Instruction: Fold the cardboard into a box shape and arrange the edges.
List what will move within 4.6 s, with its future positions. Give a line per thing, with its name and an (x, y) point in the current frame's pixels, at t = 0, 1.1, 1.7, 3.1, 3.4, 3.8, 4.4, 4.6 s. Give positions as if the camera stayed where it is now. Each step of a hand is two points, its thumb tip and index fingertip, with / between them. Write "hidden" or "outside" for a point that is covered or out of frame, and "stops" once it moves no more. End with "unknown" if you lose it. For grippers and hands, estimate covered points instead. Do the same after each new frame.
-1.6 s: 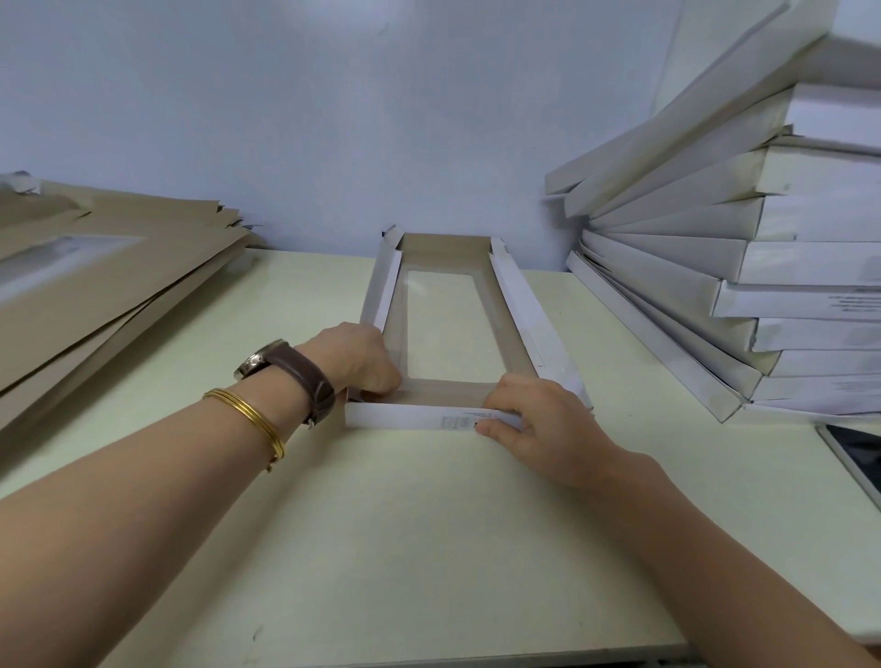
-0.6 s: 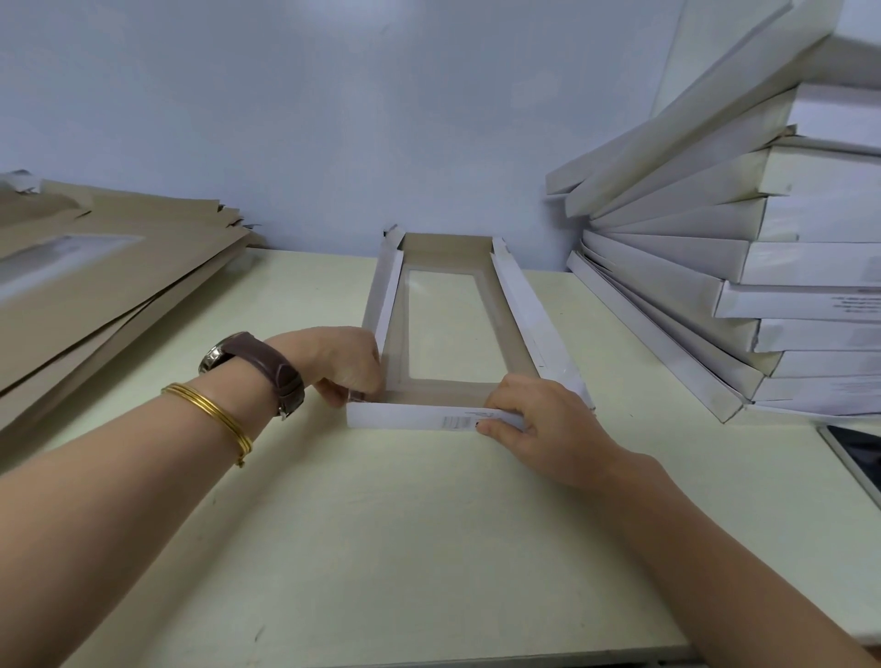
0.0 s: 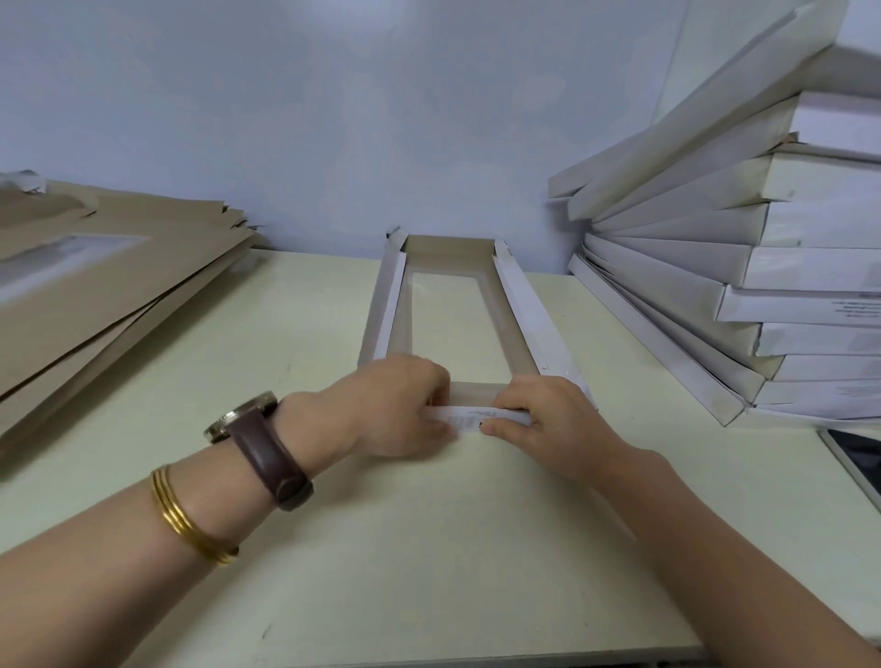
white and brown cardboard box with window: (456, 333) (377, 364) (415, 334) (448, 384) (466, 369) (461, 341) (455, 325) (455, 324)
left hand: (457, 419)/(436, 412) (201, 435)/(211, 437) (263, 314)/(290, 294) (329, 361)/(348, 354) (384, 354)/(380, 334) (374, 367)/(383, 367) (394, 439)/(393, 383) (396, 416)/(394, 385)
right hand: (482, 415)/(523, 429) (509, 348)/(498, 346) (478, 365)/(503, 377) (555, 386)/(547, 383) (583, 380)/(568, 374) (578, 361)/(569, 365) (523, 338)/(550, 356) (531, 340)/(532, 347)

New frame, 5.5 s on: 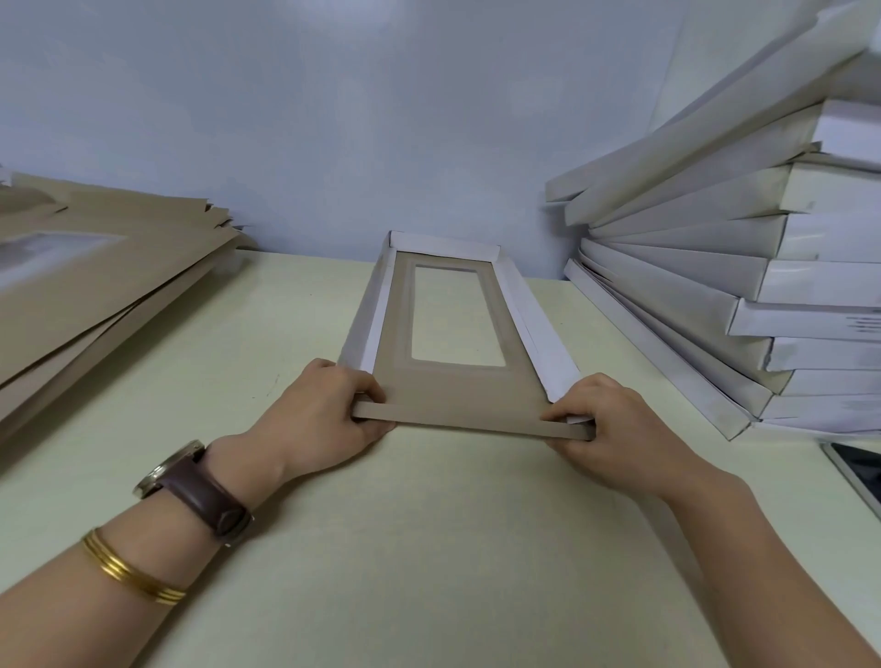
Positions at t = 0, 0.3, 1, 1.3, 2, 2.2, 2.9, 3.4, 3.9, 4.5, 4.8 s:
left hand: (396, 411)/(391, 387) (392, 405)/(388, 398) (400, 424)/(385, 428) (383, 424)/(391, 418) (377, 435)/(361, 391) (381, 437)/(362, 399) (378, 438)/(367, 385) (374, 439)/(343, 403) (381, 433)/(385, 387) (387, 431)/(390, 389) (391, 432)/(391, 389)
right hand: (551, 434)/(539, 430) (538, 428)/(559, 436) (530, 422)/(567, 449) (550, 429)/(547, 440) (554, 444)/(559, 423) (553, 444)/(564, 430) (590, 432)/(559, 411) (569, 404)/(562, 403) stops

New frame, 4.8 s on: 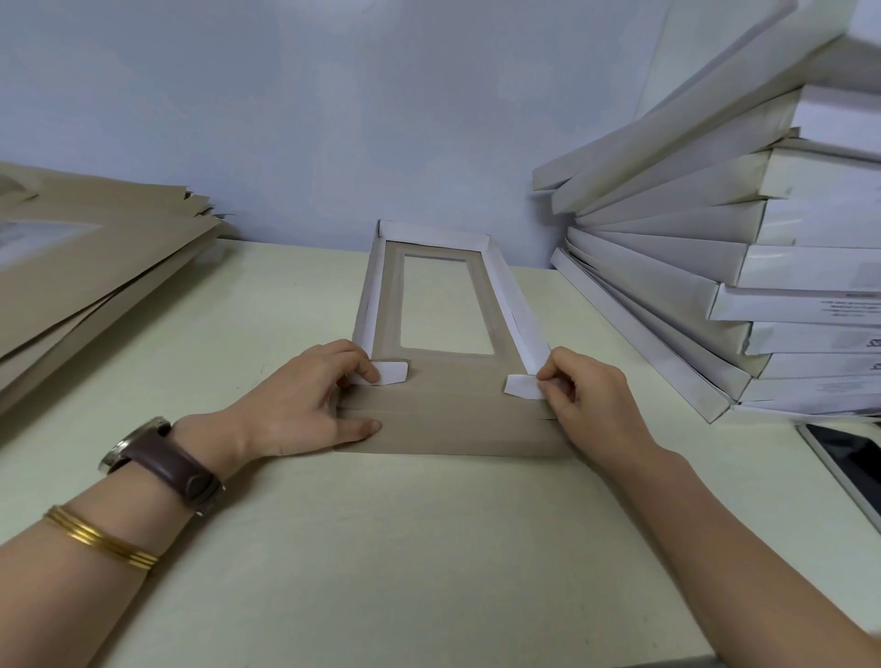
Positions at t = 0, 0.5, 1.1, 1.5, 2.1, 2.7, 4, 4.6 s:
left hand: (378, 420)/(378, 378) (387, 453)/(387, 379) (353, 398)/(379, 378) (351, 371)/(377, 373) (363, 362)/(361, 338) (367, 350)/(366, 334) (379, 375)/(379, 368) (429, 394)/(419, 406)
right hand: (555, 385)/(549, 386) (520, 448)/(534, 382) (555, 420)/(537, 381) (547, 389)/(544, 390) (543, 377)/(562, 348) (546, 375)/(536, 360) (540, 385)/(531, 394) (465, 403)/(463, 411)

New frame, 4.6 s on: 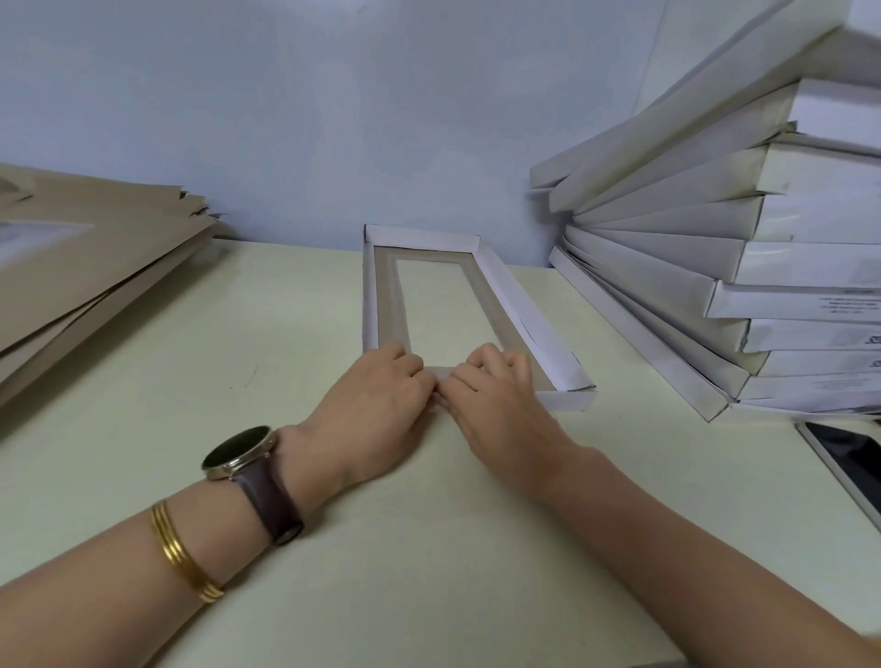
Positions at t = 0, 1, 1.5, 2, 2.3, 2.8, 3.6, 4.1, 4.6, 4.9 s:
white and brown cardboard box with window: (450, 320) (419, 318) stops
left hand: (425, 394)/(415, 406) (365, 371)/(362, 379) (344, 376)/(331, 383) (342, 373)/(328, 384) (350, 375)/(344, 386) (375, 375)/(388, 382) stops
right hand: (461, 402)/(459, 410) (523, 386)/(525, 406) (524, 389)/(524, 406) (525, 391)/(523, 407) (529, 386)/(535, 409) (530, 370)/(521, 369) (520, 380)/(524, 362) (530, 377)/(529, 371) (541, 380)/(532, 373) (523, 383)/(533, 381)

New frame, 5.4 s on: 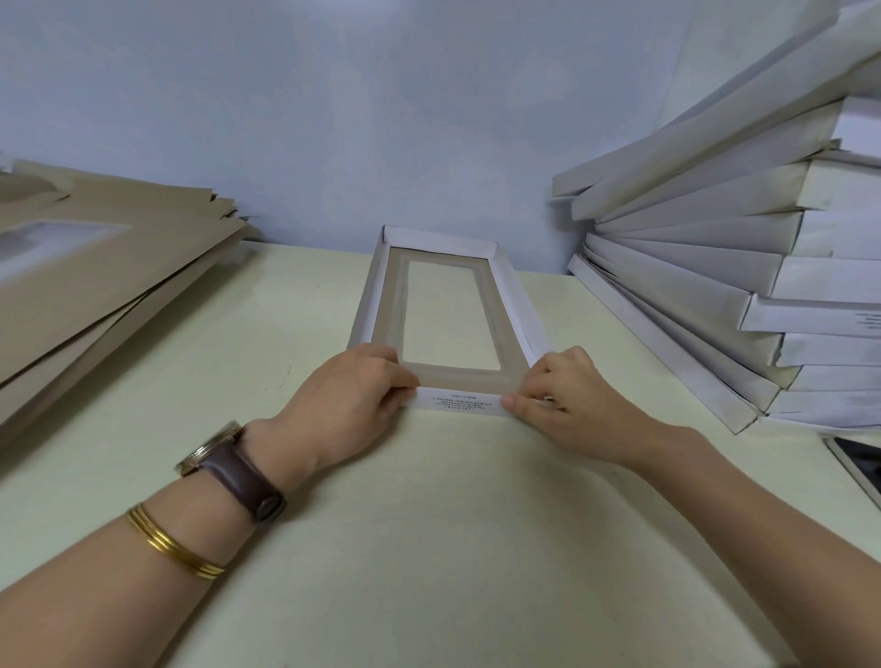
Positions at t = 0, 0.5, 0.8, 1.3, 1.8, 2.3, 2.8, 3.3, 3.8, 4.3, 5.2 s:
left hand: (412, 381)/(420, 387) (365, 343)/(377, 347) (359, 369)/(357, 360) (366, 368)/(353, 354) (354, 362)/(354, 363) (347, 365)/(364, 365) (346, 369)/(364, 369) (344, 373)/(350, 374) (347, 376)/(347, 380) (346, 380)/(338, 381) (338, 367)/(359, 366)
right hand: (505, 395)/(533, 423) (481, 396)/(481, 410) (480, 396)/(479, 409) (481, 395)/(480, 407) (482, 397)/(483, 408) (514, 408)/(521, 413) (513, 415)/(525, 418) (512, 415)/(527, 417) (511, 414)/(527, 415) (510, 415)/(530, 416) (528, 414)/(549, 419)

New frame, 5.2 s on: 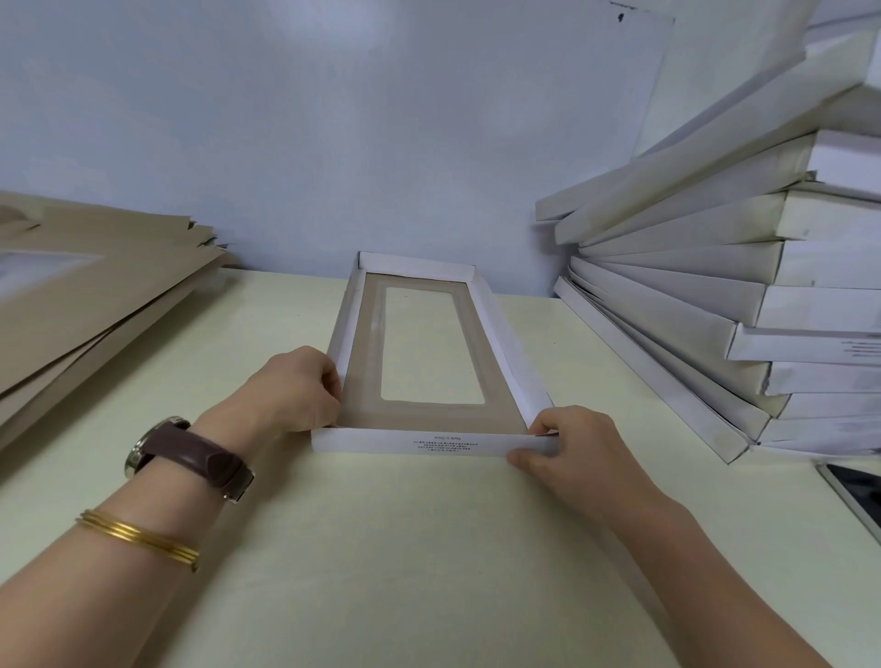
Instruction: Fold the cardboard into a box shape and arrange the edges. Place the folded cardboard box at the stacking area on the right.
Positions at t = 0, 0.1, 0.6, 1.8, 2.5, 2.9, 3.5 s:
white and brown cardboard box with window: (428, 353) (428, 353) (428, 347) hidden hidden hidden outside
left hand: (314, 402)/(337, 401) (317, 404)/(338, 401) (341, 384)/(332, 388) unknown
right hand: (514, 448)/(536, 453) (515, 446)/(537, 455) (510, 415)/(529, 423) unknown

